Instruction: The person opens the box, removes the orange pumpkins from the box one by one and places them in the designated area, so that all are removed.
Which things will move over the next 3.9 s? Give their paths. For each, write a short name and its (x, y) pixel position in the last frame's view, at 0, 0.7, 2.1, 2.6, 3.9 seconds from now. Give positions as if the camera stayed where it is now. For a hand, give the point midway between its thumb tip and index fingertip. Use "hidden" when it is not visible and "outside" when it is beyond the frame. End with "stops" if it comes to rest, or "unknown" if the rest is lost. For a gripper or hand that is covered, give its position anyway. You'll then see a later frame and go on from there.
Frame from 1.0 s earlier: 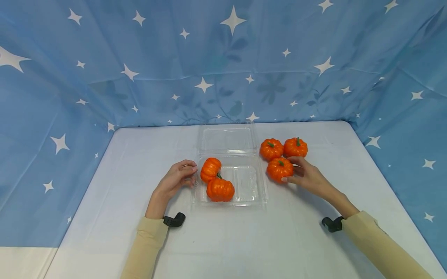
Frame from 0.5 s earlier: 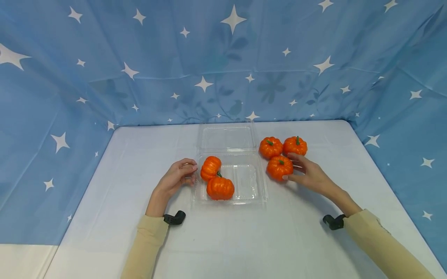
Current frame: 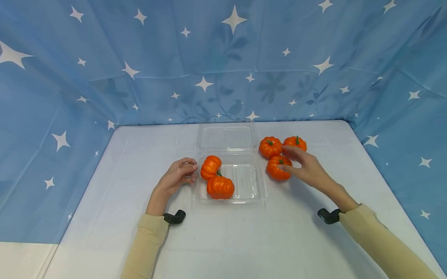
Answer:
right hand: (285, 158) (258, 157) (229, 168) (227, 179) (225, 186)

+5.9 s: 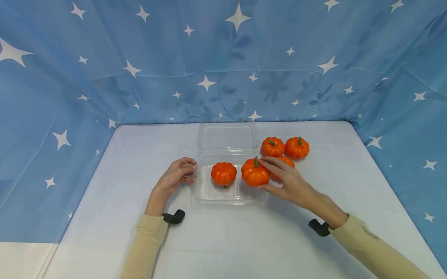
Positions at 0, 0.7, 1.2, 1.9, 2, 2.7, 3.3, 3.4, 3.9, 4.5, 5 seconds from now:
small orange pumpkin: (256, 173) (279, 163) (296, 160) (311, 161) (311, 163) (308, 170) stops
right hand: (264, 177) (286, 166) (305, 166) (319, 166) (320, 167) (315, 172) (312, 170) (312, 170) (307, 162) (289, 155) (271, 153)

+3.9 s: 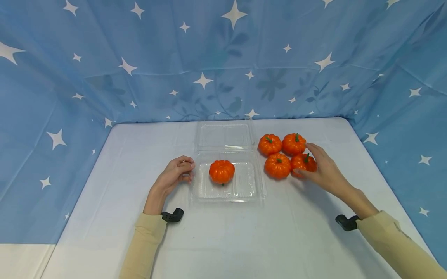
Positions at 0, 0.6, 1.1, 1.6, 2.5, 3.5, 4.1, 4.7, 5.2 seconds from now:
right hand: (305, 159) (287, 152) (269, 150) (248, 155) (230, 168) (227, 169) (225, 170) stops

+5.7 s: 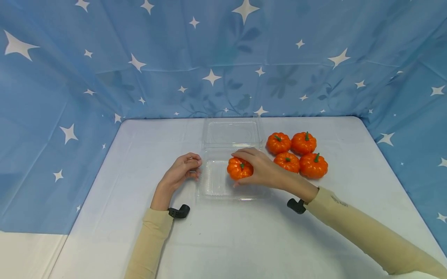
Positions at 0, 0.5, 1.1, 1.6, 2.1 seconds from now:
small orange pumpkin: (240, 168) (257, 169) (286, 173) (301, 185) (301, 187)
right hand: (237, 170) (254, 170) (283, 176) (299, 186) (300, 191)

